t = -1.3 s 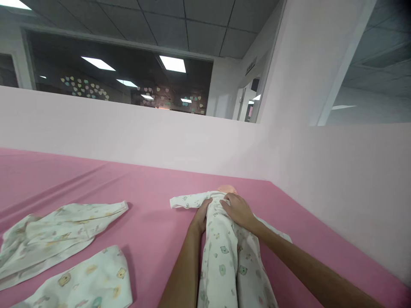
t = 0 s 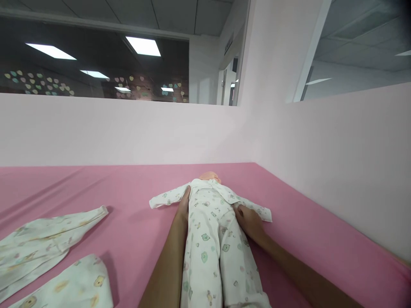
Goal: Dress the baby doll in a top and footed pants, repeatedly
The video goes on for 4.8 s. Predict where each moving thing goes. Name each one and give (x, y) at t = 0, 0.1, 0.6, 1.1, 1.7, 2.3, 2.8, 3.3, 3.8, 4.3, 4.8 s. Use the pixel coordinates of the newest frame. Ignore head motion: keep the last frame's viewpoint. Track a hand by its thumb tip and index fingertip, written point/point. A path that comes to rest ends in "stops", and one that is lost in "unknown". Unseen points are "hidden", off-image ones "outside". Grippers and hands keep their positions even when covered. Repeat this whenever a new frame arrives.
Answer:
white baby top with green print: (211, 190) (211, 190) (211, 193) (212, 195) (213, 196) (216, 195) (216, 203) (212, 205) (214, 207) stops
left hand: (191, 187)/(202, 188) (191, 187)/(203, 190) (192, 201)/(190, 210) (180, 212)/(176, 219) (185, 220)/(180, 226) (196, 208)/(193, 217) (202, 233)/(195, 243) (219, 210)/(206, 219) (217, 211)/(205, 223) (213, 185)/(212, 183) (215, 187)/(213, 188)
right hand: (233, 207)/(240, 218) (235, 207)/(242, 217) (242, 205)/(244, 211) (250, 207)/(254, 213) (244, 224)/(250, 229) (232, 198)/(231, 206) (230, 222)/(237, 232) (210, 185)/(210, 185) (218, 187)/(216, 190) (217, 181)/(217, 185) (217, 185)/(219, 187)

